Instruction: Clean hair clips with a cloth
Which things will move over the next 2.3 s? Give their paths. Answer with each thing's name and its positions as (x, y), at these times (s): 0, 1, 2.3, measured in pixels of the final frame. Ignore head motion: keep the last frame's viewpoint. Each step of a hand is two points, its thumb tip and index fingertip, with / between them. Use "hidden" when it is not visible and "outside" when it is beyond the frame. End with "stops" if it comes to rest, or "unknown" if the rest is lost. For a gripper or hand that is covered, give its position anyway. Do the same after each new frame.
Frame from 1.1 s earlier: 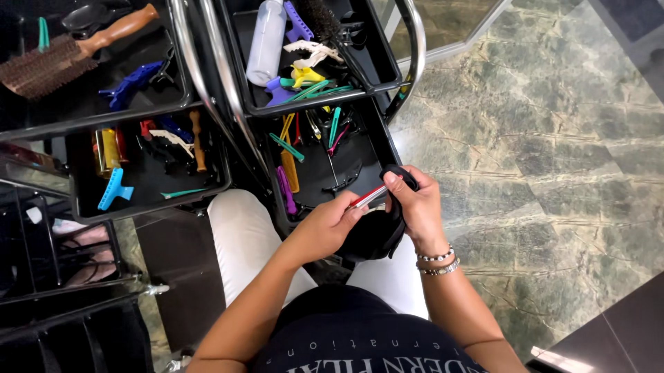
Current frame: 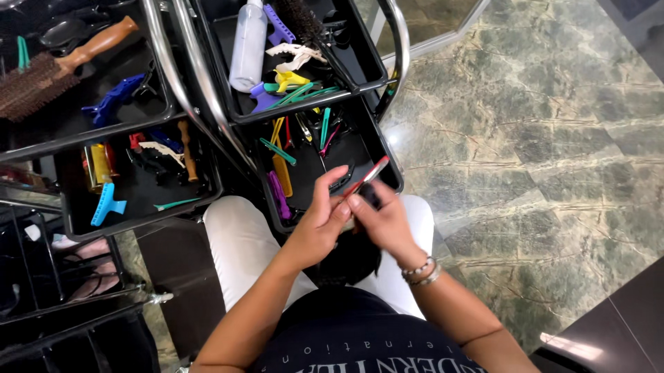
red and silver hair clip: (365, 178) (364, 197) (340, 190)
black cloth: (355, 249) (374, 218) (360, 224)
left hand: (347, 207)/(345, 172) (340, 208)/(355, 189) (328, 202)/(332, 176)
right hand: (349, 198)/(349, 193) (406, 164)/(391, 150) (356, 174)/(350, 167)

